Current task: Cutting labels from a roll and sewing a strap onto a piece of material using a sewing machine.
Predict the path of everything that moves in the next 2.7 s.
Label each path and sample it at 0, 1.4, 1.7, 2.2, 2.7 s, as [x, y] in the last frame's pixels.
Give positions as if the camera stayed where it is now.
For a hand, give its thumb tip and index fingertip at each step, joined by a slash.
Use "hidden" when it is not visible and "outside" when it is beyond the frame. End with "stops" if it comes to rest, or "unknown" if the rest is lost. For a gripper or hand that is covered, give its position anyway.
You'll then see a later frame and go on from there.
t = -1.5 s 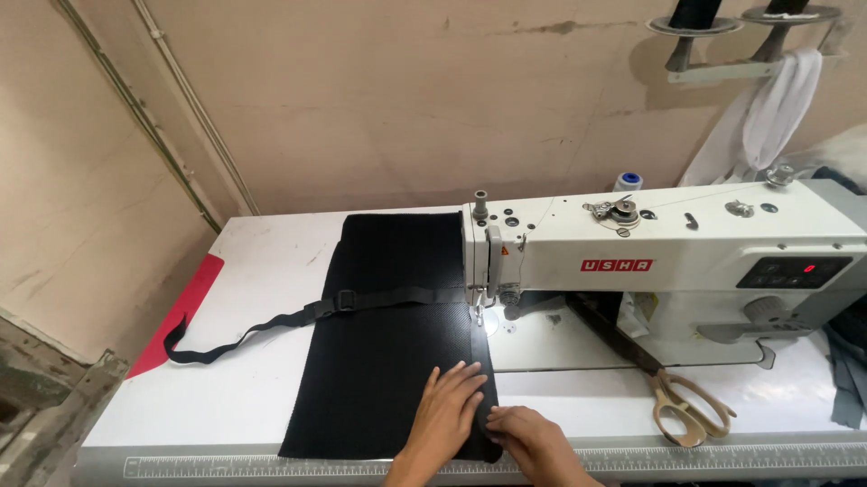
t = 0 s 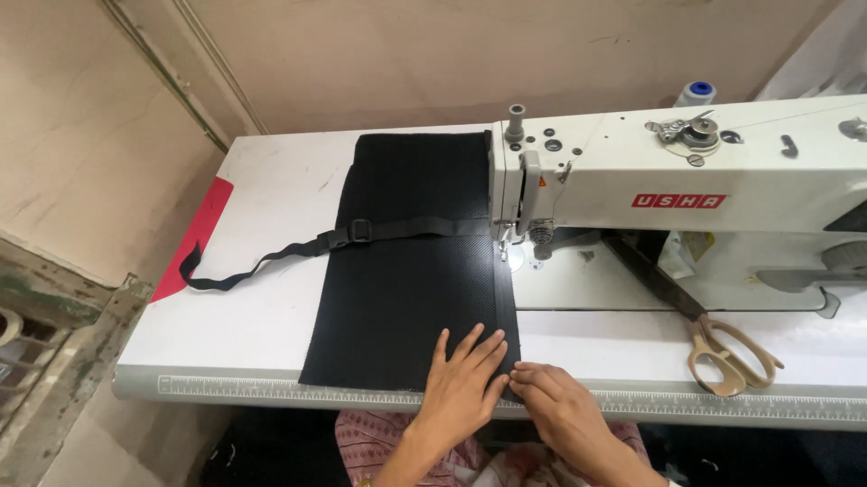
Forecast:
black fabric panel with buckle strap: [413, 261] [409, 210] [405, 203] stops
left hand: [503, 377]/[502, 345] [498, 283]/[498, 253] [497, 278]/[495, 249] stops
right hand: [528, 401]/[513, 382] [512, 311]/[507, 289] [509, 306]/[507, 281] [527, 279]/[527, 273] [509, 302]/[507, 295]

